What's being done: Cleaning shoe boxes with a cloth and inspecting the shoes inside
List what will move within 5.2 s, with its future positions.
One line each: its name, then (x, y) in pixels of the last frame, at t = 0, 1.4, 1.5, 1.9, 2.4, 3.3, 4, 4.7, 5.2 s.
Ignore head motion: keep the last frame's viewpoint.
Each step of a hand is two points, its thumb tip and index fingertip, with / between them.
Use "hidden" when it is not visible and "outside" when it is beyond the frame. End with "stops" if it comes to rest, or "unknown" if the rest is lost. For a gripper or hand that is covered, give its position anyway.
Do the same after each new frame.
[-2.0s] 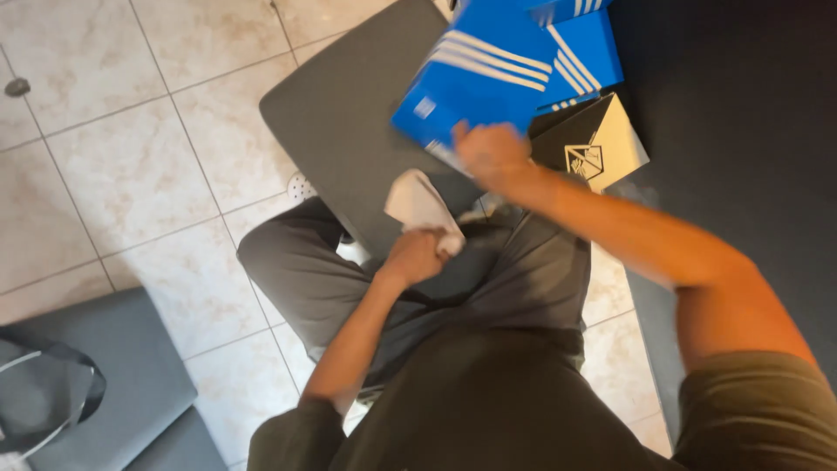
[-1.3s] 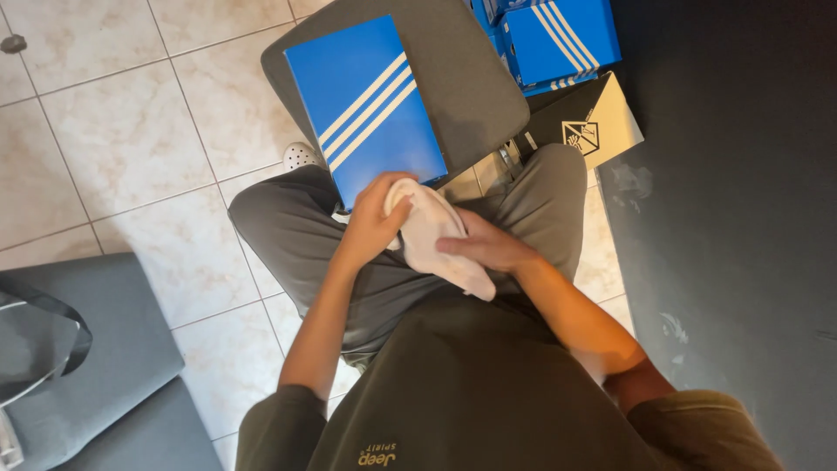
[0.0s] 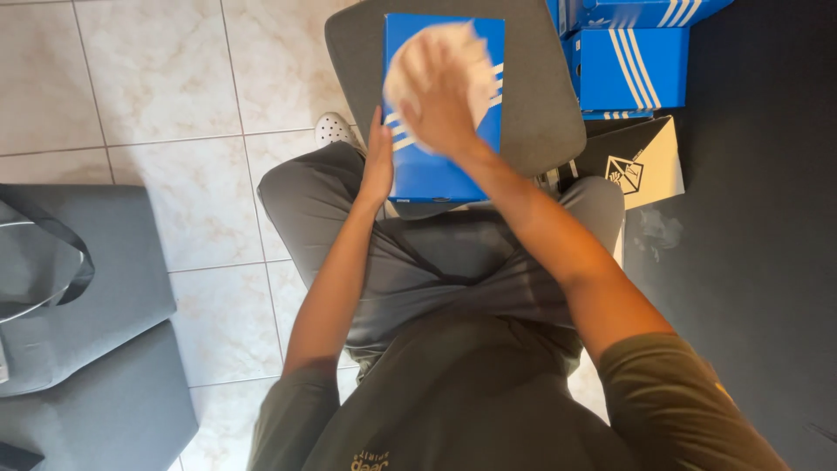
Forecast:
blue shoe box with white stripes: (443, 110) (448, 110) (447, 107) (442, 111) (449, 117) (460, 92) (462, 93) (479, 118) (485, 127)
beige cleaning cloth: (439, 81) (466, 131) (451, 108) (451, 117) (452, 103) (565, 44) (498, 138) (535, 88) (460, 74)
left hand: (384, 127)/(381, 101) (391, 129)/(389, 98) (387, 126)/(386, 95) (387, 126)/(384, 97) (395, 131)/(390, 100) (394, 152)/(391, 140) (386, 104)/(401, 88) (406, 141)/(389, 126) (411, 158)/(394, 145)
right hand: (403, 99)/(405, 55) (420, 161)/(426, 125) (403, 140)/(412, 98) (404, 149)/(413, 109) (402, 151)/(405, 108) (577, 60)/(590, 52) (456, 166)/(467, 134) (496, 86)/(513, 51) (422, 83)/(431, 53)

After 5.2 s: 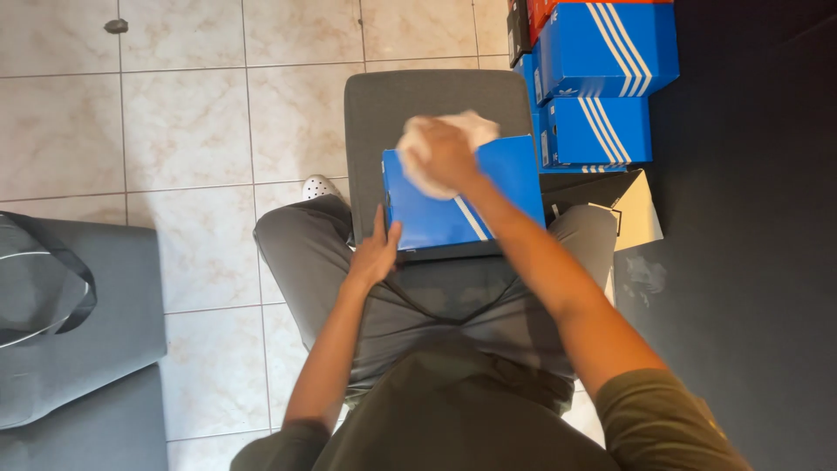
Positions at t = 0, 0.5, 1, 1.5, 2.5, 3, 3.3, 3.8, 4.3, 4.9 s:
blue shoe box with white stripes: (463, 192) (448, 227) (445, 216) (448, 220) stops
beige cleaning cloth: (442, 148) (500, 273) (499, 195) (421, 212) (471, 226) (461, 217) (458, 212) (440, 255) (436, 261) (487, 249)
left hand: (396, 218)/(382, 208) (422, 222)/(396, 194) (414, 211)/(391, 188) (377, 203)/(398, 197) (396, 210)/(401, 215) (397, 211)/(401, 215) (398, 210)/(402, 214) (395, 212)/(402, 220) (398, 210)/(402, 222) (402, 216)/(401, 219)
right hand: (408, 155)/(417, 131) (485, 246)/(507, 239) (479, 175)/(506, 165) (407, 212)/(399, 211) (442, 207)/(447, 198) (430, 196)/(428, 163) (421, 192)/(420, 157) (409, 238)/(402, 205) (407, 257)/(401, 224) (461, 242)/(466, 207)

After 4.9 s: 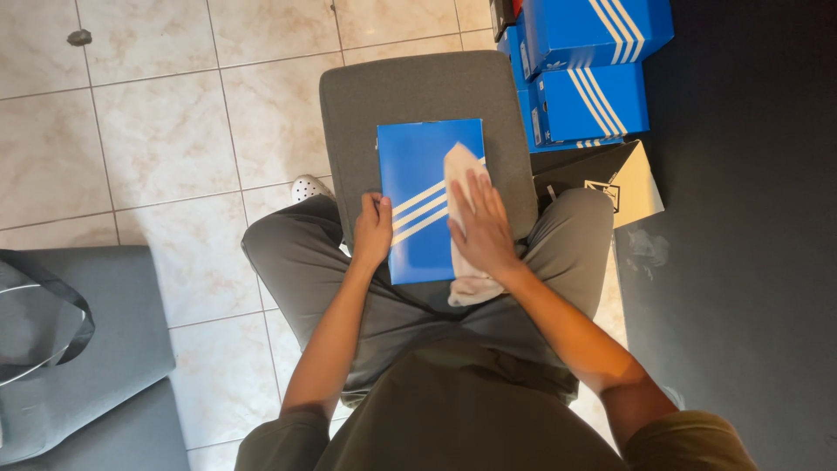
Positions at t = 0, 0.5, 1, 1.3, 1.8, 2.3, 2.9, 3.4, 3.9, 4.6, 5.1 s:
blue shoe box with white stripes: (434, 200) (434, 202) (432, 200) (431, 202) (431, 205) (431, 199) (436, 197) (440, 192) (439, 185) (437, 181) (443, 203)
beige cleaning cloth: (472, 225) (420, 207) (440, 217) (443, 204) (441, 252) (445, 261) (474, 217) (475, 193) (475, 205) (474, 162) (506, 239)
left hand: (383, 199)/(384, 202) (376, 202)/(383, 203) (377, 202)/(377, 194) (375, 201)/(379, 196) (372, 198)/(376, 192) (371, 200)/(378, 194) (378, 196)/(385, 197) (385, 194)/(387, 199) (384, 196)/(383, 190) (436, 292)/(437, 274) (407, 257)/(369, 236)
right hand: (446, 221)/(448, 184) (374, 182)/(362, 149) (403, 210)/(377, 184) (407, 187)/(393, 155) (403, 243)/(380, 212) (411, 255)/(393, 224) (466, 168)/(488, 138) (463, 108)/(476, 110) (431, 167)/(418, 142) (428, 114)/(441, 102) (526, 199)/(523, 201)

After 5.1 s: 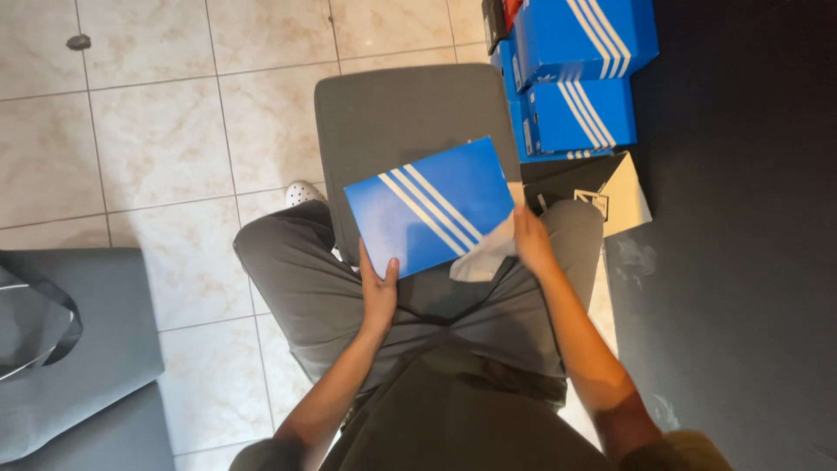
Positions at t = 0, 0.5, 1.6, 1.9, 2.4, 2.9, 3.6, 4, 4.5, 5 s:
blue shoe box with white stripes: (433, 208) (426, 211) (425, 201) (452, 211) (450, 213) (422, 214) (416, 216) (408, 213) (408, 218) (404, 241)
beige cleaning cloth: (494, 245) (489, 243) (480, 265) (492, 278) (510, 227) (409, 239) (397, 279) (362, 201) (388, 285) (346, 328)
left hand: (397, 261)/(360, 240) (378, 251)/(341, 231) (391, 202)/(366, 178) (415, 202)/(400, 173) (413, 213)/(396, 185) (359, 268)/(340, 210) (330, 257)/(310, 222) (328, 260)/(306, 224) (320, 263)/(309, 231) (313, 297)/(299, 263)
right hand: (513, 205)/(511, 208) (480, 204)/(498, 207) (465, 191)/(474, 191) (473, 219)/(487, 203) (498, 206)/(499, 207) (392, 283)/(378, 254) (409, 296)/(388, 283) (347, 228)/(328, 198) (389, 304)/(369, 290) (357, 326)/(343, 327)

